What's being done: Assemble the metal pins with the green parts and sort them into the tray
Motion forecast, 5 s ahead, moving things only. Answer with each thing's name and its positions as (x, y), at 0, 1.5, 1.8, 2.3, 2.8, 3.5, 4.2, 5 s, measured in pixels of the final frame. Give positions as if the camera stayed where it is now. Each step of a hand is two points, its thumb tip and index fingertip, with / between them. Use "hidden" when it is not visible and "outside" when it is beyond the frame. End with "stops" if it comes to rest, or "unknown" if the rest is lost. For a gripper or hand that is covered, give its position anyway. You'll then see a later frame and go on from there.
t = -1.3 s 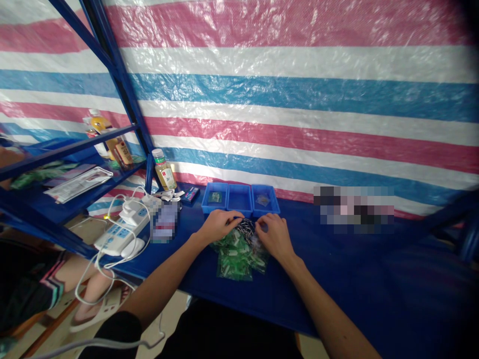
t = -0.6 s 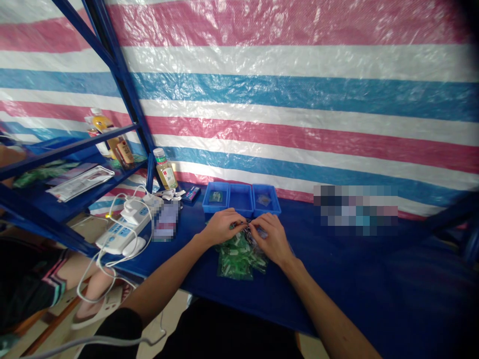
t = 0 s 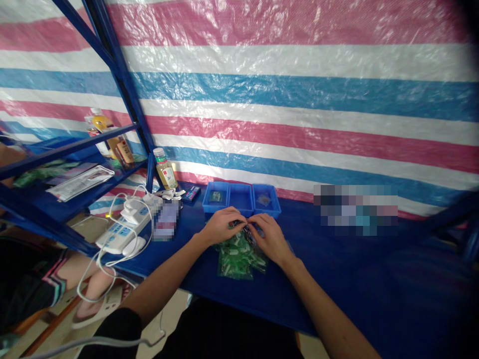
left hand: (246, 224)/(248, 224) (245, 226)/(247, 226) (246, 227)/(247, 228) (245, 225)/(246, 227) (245, 225)/(246, 225) (243, 221)/(243, 222) (244, 223)/(242, 222) (236, 208)/(236, 198)
right hand: (250, 226)/(246, 224) (249, 226)/(247, 228) (250, 226)/(247, 227) (252, 224)/(249, 227) (255, 223)/(250, 225) (256, 222)/(253, 222) (255, 223)/(252, 226) (253, 222)/(252, 216)

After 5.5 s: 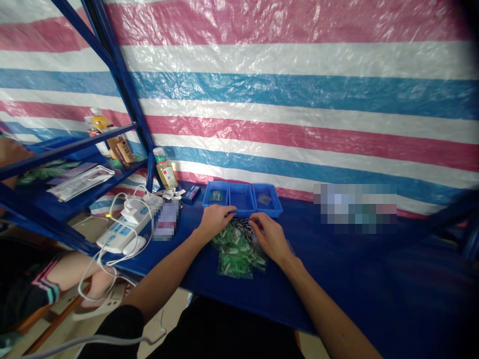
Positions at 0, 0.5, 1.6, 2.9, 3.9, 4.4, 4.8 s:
left hand: (235, 214)/(236, 211) (237, 218)/(239, 215) (236, 216)/(238, 212) (236, 207)/(237, 205) (232, 210)/(236, 203) (237, 213)/(241, 212) (242, 220)/(245, 218)
right hand: (252, 223)/(249, 220) (253, 222)/(250, 219) (253, 224)/(249, 226) (262, 220)/(261, 207) (255, 222)/(250, 213) (237, 246)/(237, 237) (247, 228)/(243, 231)

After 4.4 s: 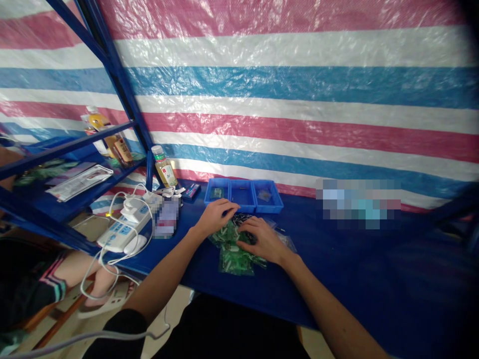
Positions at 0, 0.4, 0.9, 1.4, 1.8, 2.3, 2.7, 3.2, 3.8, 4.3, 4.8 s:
small bag with green part: hidden (245, 223) (246, 215) (249, 213) (247, 212) (250, 210) (249, 211) (249, 211) (249, 211) (250, 209) (247, 215)
left hand: (237, 210)/(242, 209) (242, 217)/(246, 215) (244, 219)/(244, 210) (239, 215)/(247, 212) stops
right hand: (238, 243)/(238, 235) (248, 225)/(244, 229) (253, 218)/(255, 211) (259, 215)/(255, 209) (255, 215)/(255, 212) (259, 211)/(263, 206) (258, 212)/(256, 210) (257, 213)/(259, 206) (257, 215)/(253, 211) stops

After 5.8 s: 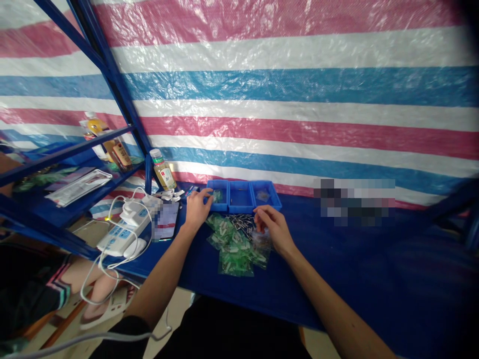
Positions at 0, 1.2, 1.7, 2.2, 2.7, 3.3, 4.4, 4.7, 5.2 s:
left hand: (212, 197)/(214, 192) (235, 211)/(238, 211) (243, 220)/(247, 214) (242, 219)/(244, 220) (243, 219)/(244, 220) (243, 220)/(244, 220) (241, 218)/(242, 218) (242, 219)/(242, 219) (247, 224)/(247, 225)
right hand: (258, 210)/(254, 213) (254, 223)/(253, 226) (252, 216)/(251, 219) (249, 220)/(248, 223) (251, 217)/(251, 223) (251, 220)/(249, 222) (253, 217)/(251, 221) (254, 217)/(252, 223) (250, 220)/(248, 226)

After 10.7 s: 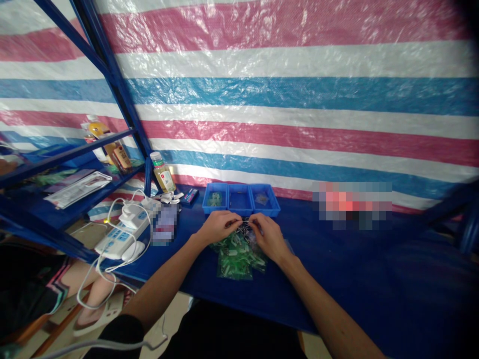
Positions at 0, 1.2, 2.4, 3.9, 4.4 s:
metal pin: hidden (245, 222) (239, 201) stops
right hand: (251, 224)/(248, 225) (251, 223)/(248, 226) (266, 222)/(269, 226) (250, 222)/(256, 220) (256, 217)/(252, 217)

